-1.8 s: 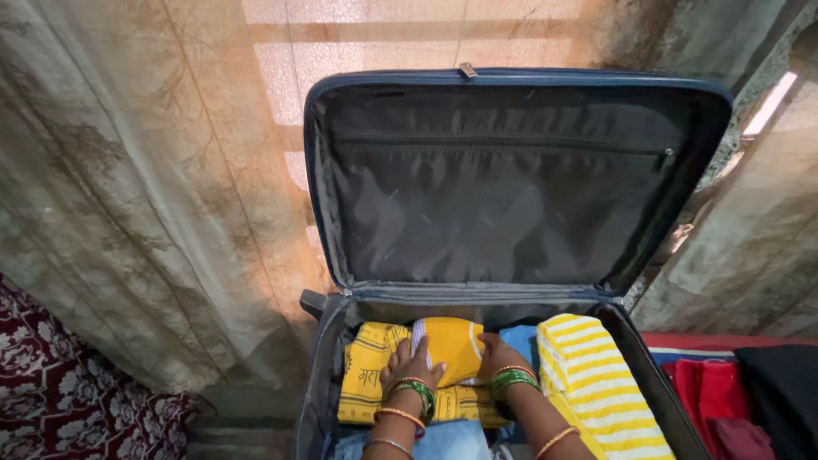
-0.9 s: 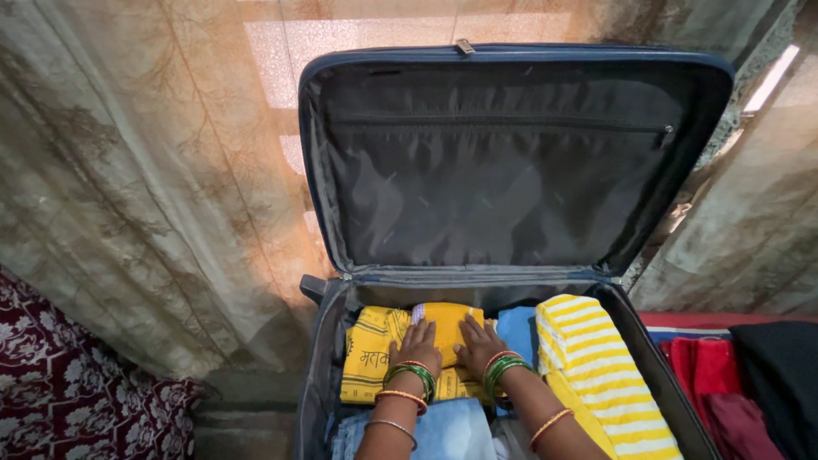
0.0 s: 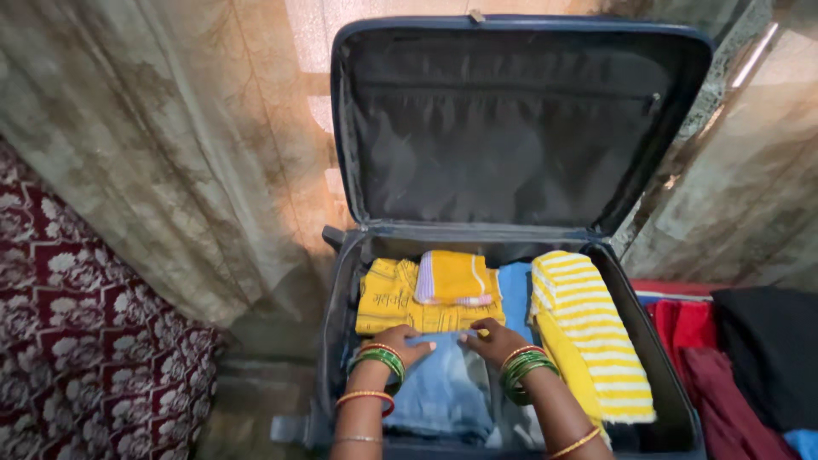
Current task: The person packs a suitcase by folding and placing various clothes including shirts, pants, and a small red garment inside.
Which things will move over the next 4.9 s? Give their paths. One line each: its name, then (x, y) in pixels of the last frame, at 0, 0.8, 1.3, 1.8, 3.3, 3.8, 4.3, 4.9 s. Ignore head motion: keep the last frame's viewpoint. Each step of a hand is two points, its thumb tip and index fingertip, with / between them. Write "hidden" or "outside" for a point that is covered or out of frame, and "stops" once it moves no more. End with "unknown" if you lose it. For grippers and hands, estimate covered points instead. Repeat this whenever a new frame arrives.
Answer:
blue and black number 10 jersey: hidden outside outside outside outside outside outside (706, 438)
left hand: (434, 348)/(416, 336) (435, 403)/(405, 318) (435, 411)/(406, 328) (497, 407)/(473, 340) (614, 406)/(616, 383) (694, 443)/(688, 443) (721, 452)/(709, 449) outside
right hand: (460, 339)/(475, 325) (456, 392)/(460, 324) (455, 403)/(460, 331) (506, 361)/(518, 323) outside/(770, 390) (748, 457)/(729, 439) outside outside/(804, 357)

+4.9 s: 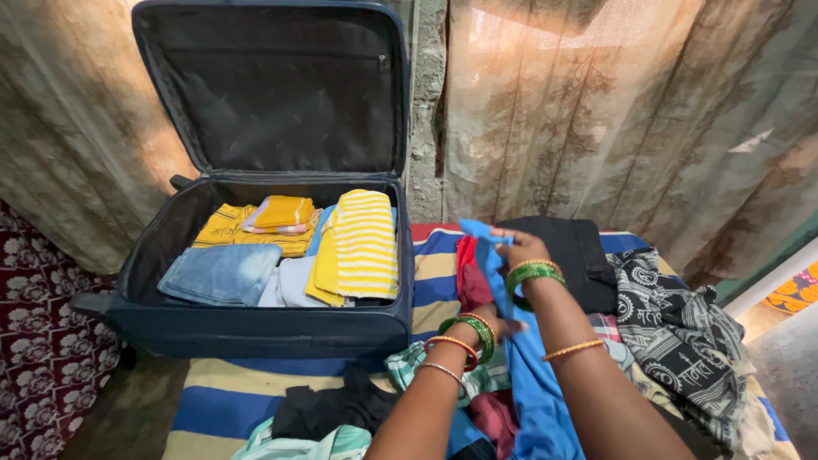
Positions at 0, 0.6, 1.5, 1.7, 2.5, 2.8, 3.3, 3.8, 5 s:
blue and black number 10 jersey: (527, 345) (492, 299) (484, 302) (465, 321) (476, 288) (484, 313) (465, 293) (465, 287) (450, 269)
left hand: (520, 329)/(505, 317) (464, 198)/(458, 202) (451, 313)/(445, 295) (445, 274)/(439, 261) (417, 271)/(425, 224) (424, 288)/(433, 248) (414, 243)/(402, 236) (409, 239)/(414, 239) (357, 272)/(367, 242)
right hand: (496, 248)/(492, 234) (476, 283)/(488, 261) (490, 235)/(502, 233) (458, 266)/(468, 246) (478, 233)/(491, 227) (472, 247)/(473, 246) (438, 232)/(442, 231) (425, 261)/(442, 231) (402, 208)/(404, 216)

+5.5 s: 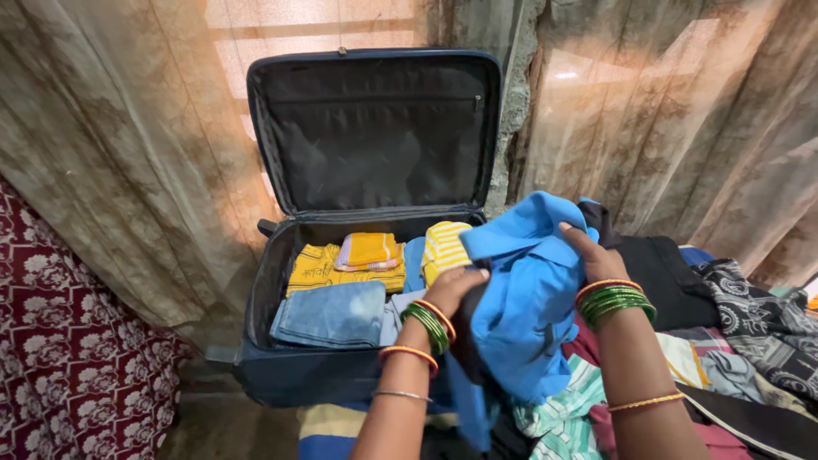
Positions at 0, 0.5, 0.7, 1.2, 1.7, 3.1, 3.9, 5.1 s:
blue and black number 10 jersey: (524, 296) (512, 309) (502, 311) (504, 319) (515, 323) (552, 313) (544, 313) (509, 322)
left hand: (485, 272)/(492, 277) (467, 259)/(456, 259) (448, 250)/(440, 255) (452, 252)/(455, 252) (461, 257)/(452, 248) (506, 292)/(504, 263) (486, 258)/(486, 251) (445, 292)/(465, 275)
right hand: (568, 227)/(567, 245) (563, 248)/(569, 249) (568, 252)/(566, 255) (554, 297)/(543, 278) (548, 291)/(535, 283) (608, 227)/(597, 228) (603, 226)/(591, 226) (560, 222)/(552, 243)

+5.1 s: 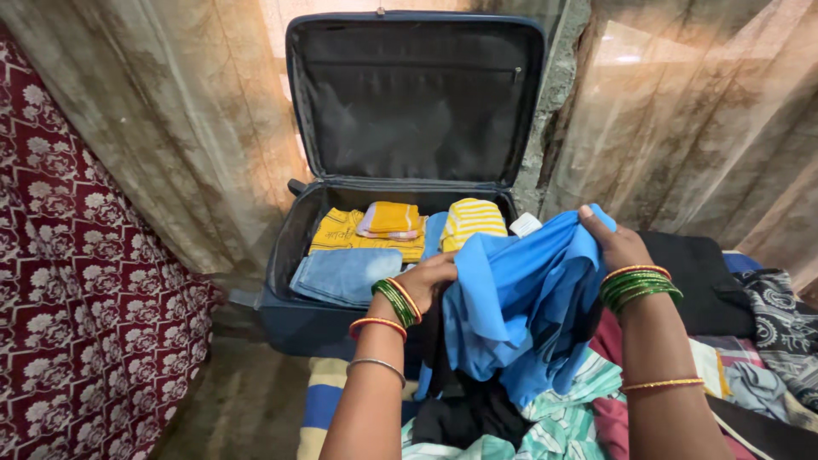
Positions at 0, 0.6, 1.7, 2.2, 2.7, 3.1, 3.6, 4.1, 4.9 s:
blue and black number 10 jersey: (521, 304) (489, 293) (481, 269) (479, 284) (460, 264) (459, 263) (473, 256) (467, 264) (488, 280)
left hand: (461, 267)/(482, 254) (433, 219)/(422, 235) (420, 168)/(399, 160) (472, 177)/(458, 173) (423, 189)/(426, 190) (454, 206)/(438, 193) (428, 205)/(414, 205) (427, 187)/(438, 185) (438, 213)/(418, 200)
right hand: (586, 209)/(576, 231) (533, 220)/(531, 240) (508, 179)/(524, 169) (483, 161)/(485, 164) (468, 197)/(482, 171) (475, 193)/(473, 192) (533, 165)/(523, 181) (522, 169)/(511, 172) (512, 169)/(494, 174)

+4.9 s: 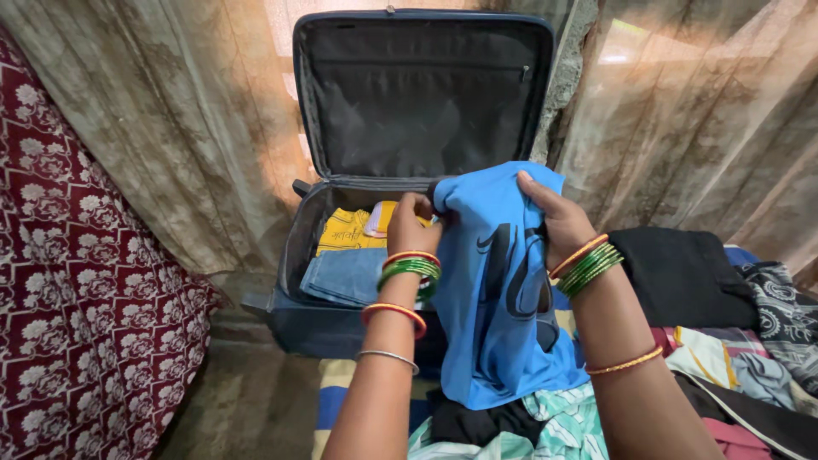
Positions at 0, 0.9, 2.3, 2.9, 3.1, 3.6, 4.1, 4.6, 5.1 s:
blue and black number 10 jersey: (498, 284) (526, 287) (485, 264) (501, 273) (496, 273) (488, 252) (493, 255) (482, 256) (501, 257)
left hand: (447, 218)/(426, 204) (505, 223)/(505, 227) (462, 193)/(465, 202) (540, 269)/(503, 211) (547, 272)/(496, 213) (462, 233)/(455, 216) (459, 210)/(464, 206) (446, 204)/(454, 198) (518, 240)/(510, 198)
right hand: (523, 174)/(505, 179) (557, 189)/(537, 192) (552, 181)/(541, 182) (541, 240)/(534, 213) (535, 249)/(525, 220) (530, 228)/(509, 245) (514, 264)/(513, 215) (520, 246)/(501, 219) (537, 202)/(494, 225)

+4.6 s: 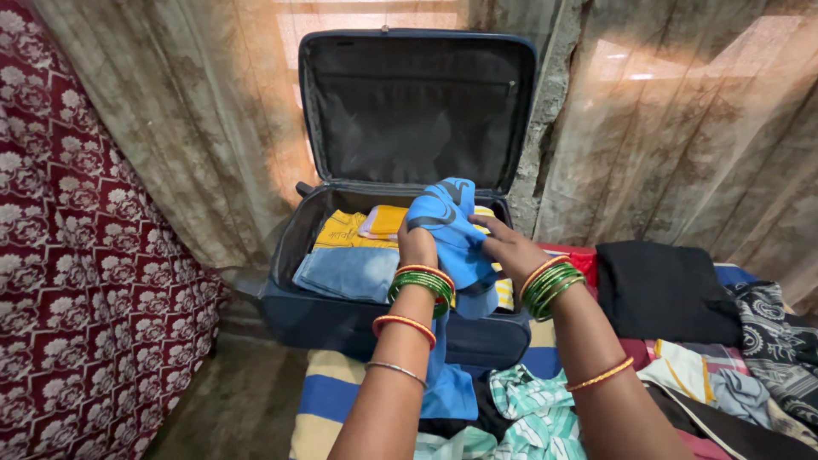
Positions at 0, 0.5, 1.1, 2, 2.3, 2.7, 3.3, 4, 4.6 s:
blue and black number 10 jersey: (452, 256) (460, 255) (470, 255) (465, 225) (501, 219) (571, 238) (622, 281) (655, 278) (640, 285)
left hand: (421, 206)/(432, 201) (478, 239)/(474, 201) (426, 241)/(438, 241) (456, 255)/(452, 246) (459, 240)/(468, 232) (506, 231)/(514, 213) (617, 249)/(620, 221) (605, 268)/(606, 265) (577, 270)/(593, 269)
right hand: (483, 246)/(471, 222) (488, 203)/(457, 225) (522, 211)/(506, 218) (509, 185)/(485, 184) (559, 185)/(533, 179) (656, 238)/(632, 224) (652, 262)/(627, 287) (691, 265)/(678, 265) (701, 286)/(684, 284)

